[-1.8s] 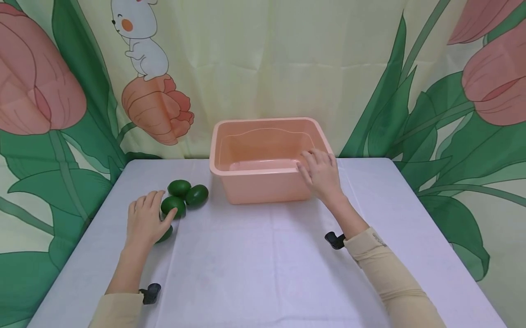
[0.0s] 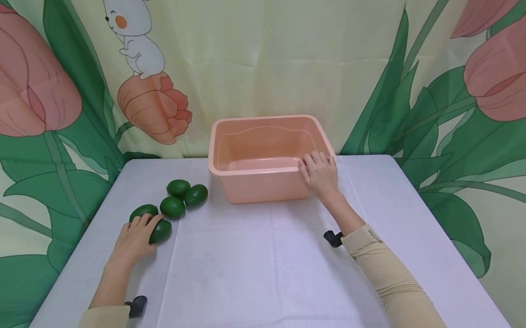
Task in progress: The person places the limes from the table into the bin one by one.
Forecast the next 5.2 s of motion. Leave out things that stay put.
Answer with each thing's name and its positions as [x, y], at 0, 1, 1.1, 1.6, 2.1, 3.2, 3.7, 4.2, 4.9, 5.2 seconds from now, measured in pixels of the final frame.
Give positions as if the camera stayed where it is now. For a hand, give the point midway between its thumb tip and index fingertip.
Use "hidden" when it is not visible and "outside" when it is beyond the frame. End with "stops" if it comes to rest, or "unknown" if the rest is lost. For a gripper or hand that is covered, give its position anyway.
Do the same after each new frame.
green lime: [159, 231] [171, 212] [172, 208] [180, 181] [188, 161] [231, 139] [245, 141] [254, 145] [268, 164] [268, 164]
left hand: [158, 232] [170, 211] [172, 207] [180, 180] [189, 161] [233, 138] [247, 140] [257, 144] [257, 144] [251, 145]

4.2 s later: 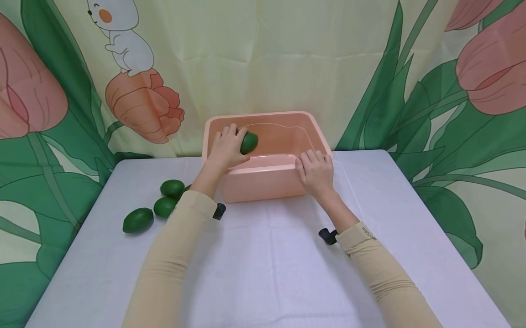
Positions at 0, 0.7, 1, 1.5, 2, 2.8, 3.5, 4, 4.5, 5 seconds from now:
green lime: [248, 143] [263, 162] [263, 162] hidden hidden hidden hidden hidden hidden hidden
left hand: [252, 142] [251, 142] [245, 143] [223, 143] [198, 151] [161, 179] [138, 200] [133, 213] [132, 222] [135, 224]

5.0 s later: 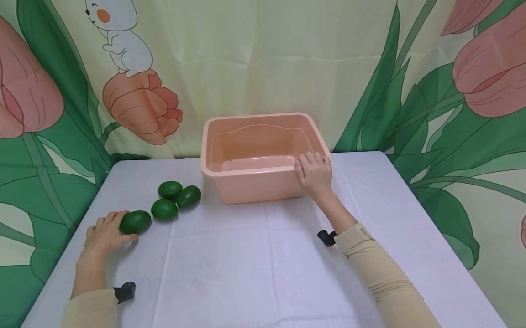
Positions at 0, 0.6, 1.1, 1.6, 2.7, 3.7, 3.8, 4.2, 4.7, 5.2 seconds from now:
green lime: [136, 222] [136, 222] [136, 221] [135, 217] [148, 193] [175, 169] [180, 165] [188, 155] [195, 148] [207, 144]
left hand: [132, 226] [132, 225] [135, 225] [134, 219] [146, 196] [172, 170] [176, 167] [186, 157] [193, 150] [205, 146]

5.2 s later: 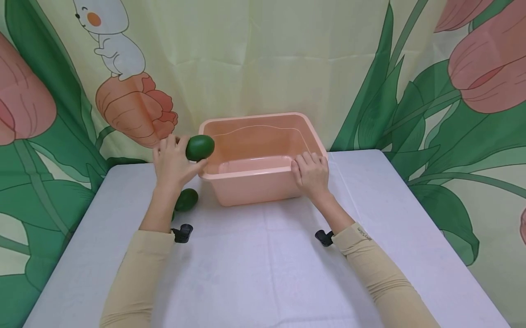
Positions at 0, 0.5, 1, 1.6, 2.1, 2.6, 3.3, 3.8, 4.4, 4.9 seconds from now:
green lime: [200, 148] [216, 148] [227, 149] [239, 149] [245, 150] [246, 150] hidden hidden [228, 170] [228, 170]
left hand: [200, 149] [216, 147] [228, 149] [240, 149] [246, 150] [246, 151] [244, 150] [240, 148] [228, 151] [209, 152]

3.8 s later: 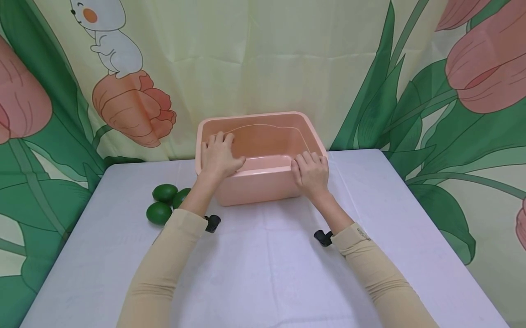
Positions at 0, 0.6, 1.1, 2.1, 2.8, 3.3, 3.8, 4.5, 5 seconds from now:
left hand: [241, 147] [229, 151] [210, 152] [181, 171] [165, 189] [156, 199] [155, 207] [160, 210] [159, 212]

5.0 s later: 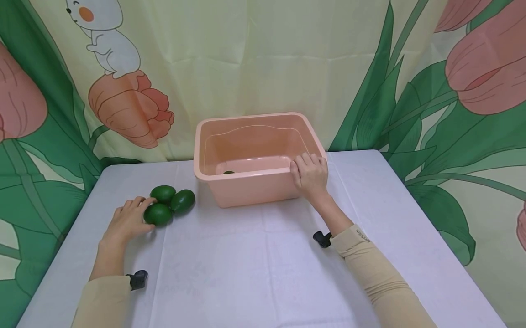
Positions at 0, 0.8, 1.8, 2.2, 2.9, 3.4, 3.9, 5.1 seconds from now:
green lime: [158, 215] [157, 213] [156, 214] [156, 215] [156, 213] [156, 207] [158, 195] [169, 163]
left hand: [156, 214] [156, 215] [155, 217] [157, 216] [155, 216] [153, 209] [153, 196] [165, 163]

